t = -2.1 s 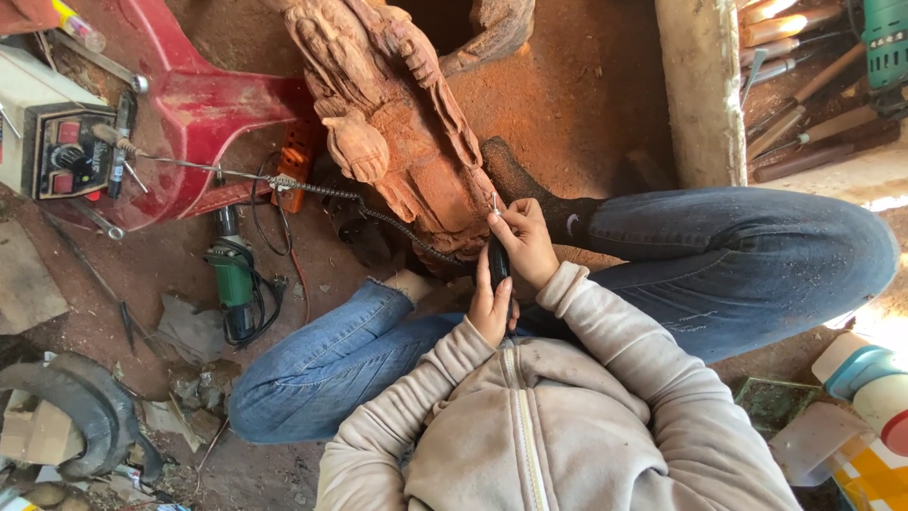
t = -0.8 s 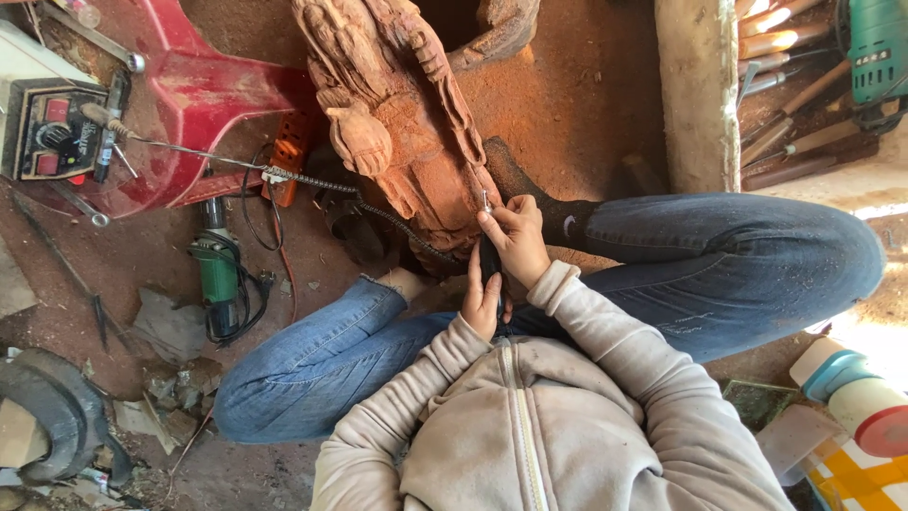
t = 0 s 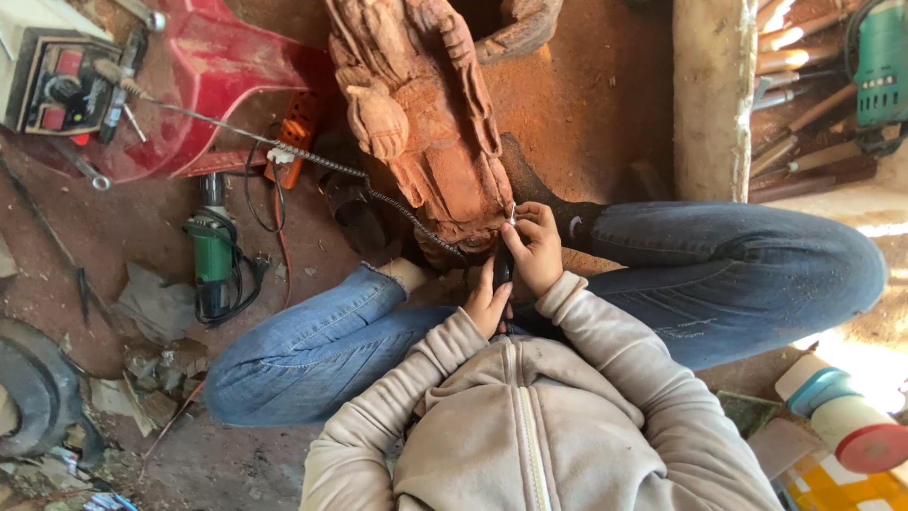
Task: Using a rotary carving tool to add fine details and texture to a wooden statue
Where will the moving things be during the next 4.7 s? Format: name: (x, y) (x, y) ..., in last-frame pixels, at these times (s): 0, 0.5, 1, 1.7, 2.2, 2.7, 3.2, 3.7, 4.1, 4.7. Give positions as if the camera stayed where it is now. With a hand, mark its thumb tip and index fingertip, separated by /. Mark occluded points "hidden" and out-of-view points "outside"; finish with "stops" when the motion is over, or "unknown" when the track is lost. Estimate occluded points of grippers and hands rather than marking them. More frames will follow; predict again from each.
black rotary carving handpiece: (502, 264) (503, 261) (502, 260) (501, 260) (507, 259) (530, 255) (535, 251) stops
left hand: (507, 286)/(496, 256) (508, 281)/(495, 252) (508, 280)/(496, 251) (508, 281)/(499, 254) (516, 275)/(505, 249) (543, 274)/(534, 251) (550, 270)/(538, 244) (554, 264)/(544, 239) (554, 264)/(543, 238) (557, 268)/(548, 244)
right hand: (501, 226)/(510, 239) (500, 224)/(508, 235) (497, 223)/(508, 234) (494, 223)/(509, 236) (497, 219)/(512, 233) (510, 221)/(526, 234) (514, 214)/(532, 227) (518, 213)/(535, 224) (516, 210)/(533, 222) (512, 218)/(530, 230)

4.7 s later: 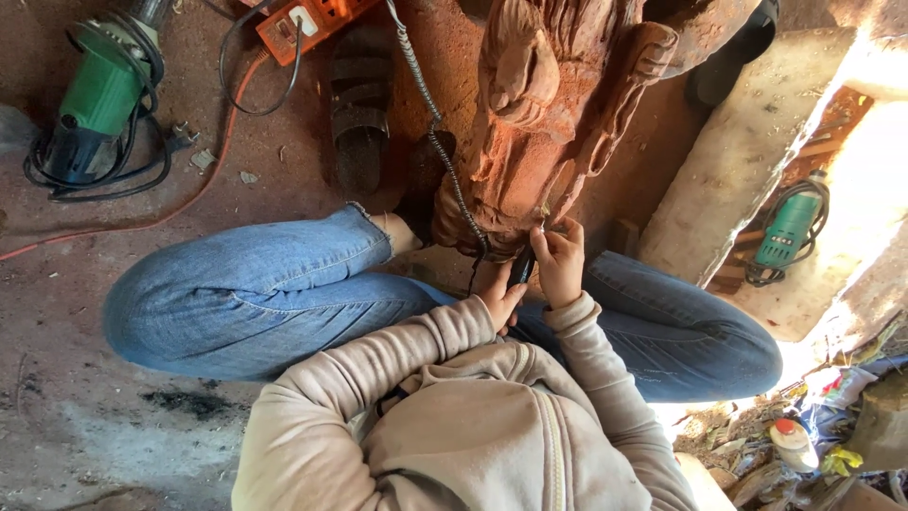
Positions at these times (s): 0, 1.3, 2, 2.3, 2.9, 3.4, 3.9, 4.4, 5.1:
black rotary carving handpiece: (522, 265) (510, 256) (517, 243) (516, 245) (518, 247) (511, 258) (503, 265) (501, 267) (510, 282)
left hand: (523, 286)/(516, 260) (502, 272)/(497, 245) (503, 257)/(497, 231) (506, 256)/(499, 231) (508, 262)/(502, 235) (500, 273)/(494, 250) (488, 282)/(484, 260) (489, 283)/(484, 261) (510, 304)/(492, 271)
right hand: (534, 228)/(537, 246) (532, 219)/(535, 232) (541, 205)/(544, 218) (537, 205)/(541, 220) (544, 210)/(544, 225) (541, 224)/(537, 239) (533, 232)/(528, 246) (530, 234)/(524, 243) (528, 238)/(521, 251)

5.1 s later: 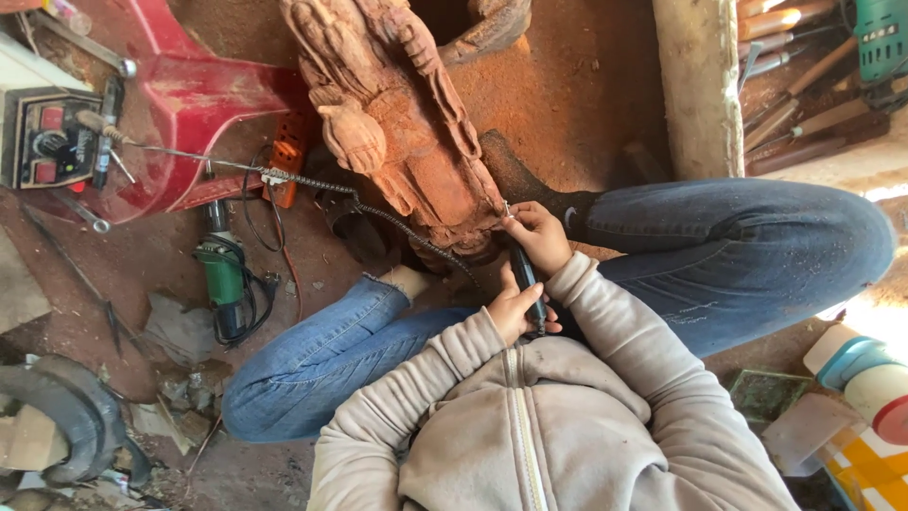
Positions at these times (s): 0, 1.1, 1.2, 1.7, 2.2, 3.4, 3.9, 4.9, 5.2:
black rotary carving handpiece: (522, 265) (522, 269) (522, 270) (520, 272) (520, 270) (521, 270) (530, 266) (536, 241) (541, 235)
left hand: (538, 284)/(516, 259) (539, 285)/(520, 262) (539, 286)/(521, 263) (537, 286)/(518, 261) (539, 286)/(515, 258) (542, 288)/(506, 263) (552, 286)/(521, 262) (567, 263)/(539, 237) (573, 259)/(546, 234)
right hand: (502, 223)/(509, 236) (502, 223)/(511, 238) (501, 223)/(510, 237) (497, 225)/(505, 239) (499, 223)/(505, 238) (500, 221)/(513, 236) (505, 223)/(518, 237) (508, 203)/(517, 210) (512, 201)/(521, 207)

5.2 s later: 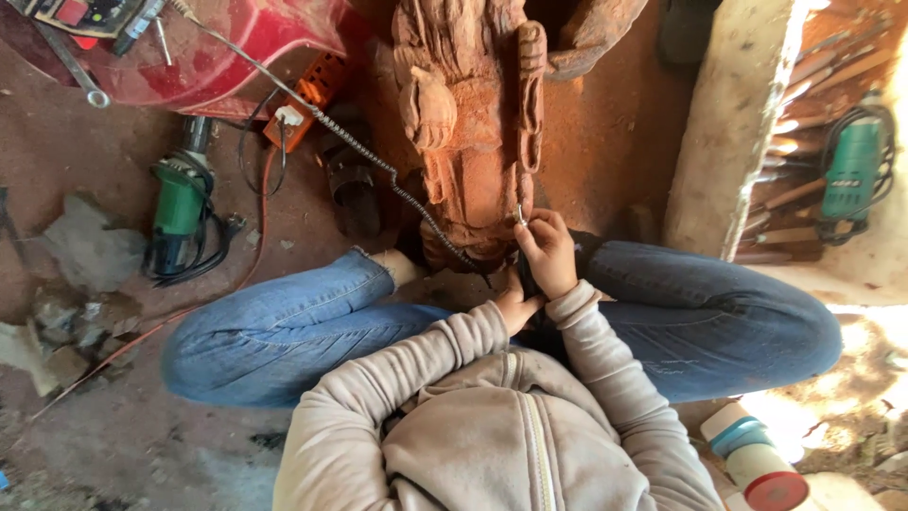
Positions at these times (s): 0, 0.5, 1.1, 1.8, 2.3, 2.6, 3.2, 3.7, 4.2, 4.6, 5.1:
black rotary carving handpiece: (525, 267) (525, 264) (521, 262) (460, 297) (456, 296) (461, 292) (473, 268) (483, 247) (492, 230) (492, 233) (496, 224)
left hand: (544, 297)/(520, 266) (548, 298)/(517, 266) (525, 280)/(522, 264) (457, 319)/(457, 297) (458, 319)/(452, 308) (463, 305)/(457, 283) (474, 287)/(465, 247) (490, 266)/(475, 225) (495, 245)/(482, 204) (495, 247)/(483, 208) (499, 244)/(489, 205)
right hand: (516, 227)/(520, 235) (518, 224)/(521, 235) (527, 227)/(524, 238) (471, 266)/(472, 282) (464, 269)/(466, 292) (463, 255)/(473, 289) (476, 238)/(473, 264) (486, 214)/(478, 234) (494, 200)/(485, 219) (496, 204)/(492, 226) (500, 196)/(491, 219)

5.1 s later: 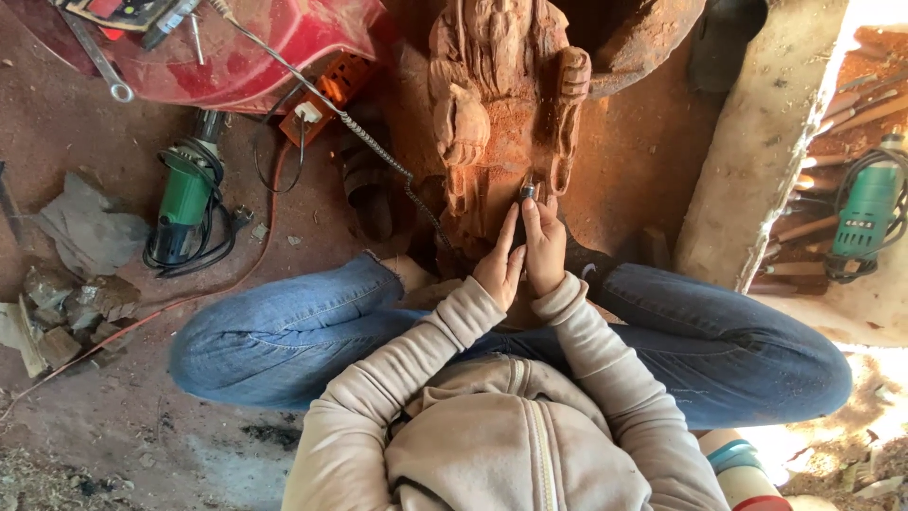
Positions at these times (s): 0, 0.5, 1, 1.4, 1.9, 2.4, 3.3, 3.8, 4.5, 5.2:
black rotary carving handpiece: (521, 227) (515, 236) (513, 238) (516, 233) (517, 238) (519, 265) stops
left hand: (522, 248)/(516, 207) (518, 248)/(510, 208) (515, 256)/(507, 218) (517, 253)/(509, 213) (518, 261)/(508, 221) (530, 288)/(520, 241) (522, 283)/(513, 241) (523, 273)/(512, 233) (522, 272)/(509, 231) (522, 281)/(508, 242)
right hand: (529, 198)/(516, 221) (523, 208)/(512, 230) (520, 212)/(507, 229) (525, 203)/(512, 221) (522, 210)/(510, 229) (526, 231)/(513, 245) (522, 229)/(517, 248) (523, 221)/(520, 246) (520, 222)/(520, 249) (516, 227)/(517, 251)

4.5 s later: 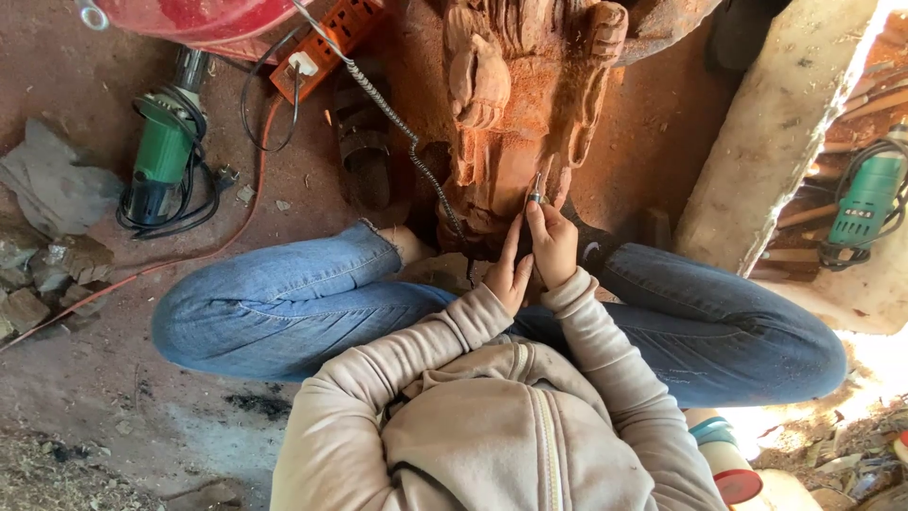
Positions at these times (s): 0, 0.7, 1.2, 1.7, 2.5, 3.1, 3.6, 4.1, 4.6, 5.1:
left hand: (531, 253)/(520, 210) (529, 264)/(516, 223) (529, 262)/(519, 219) (533, 249)/(525, 207) (528, 263)/(516, 222) (533, 270)/(518, 225) (540, 274)/(525, 226) (537, 268)/(524, 222) stops

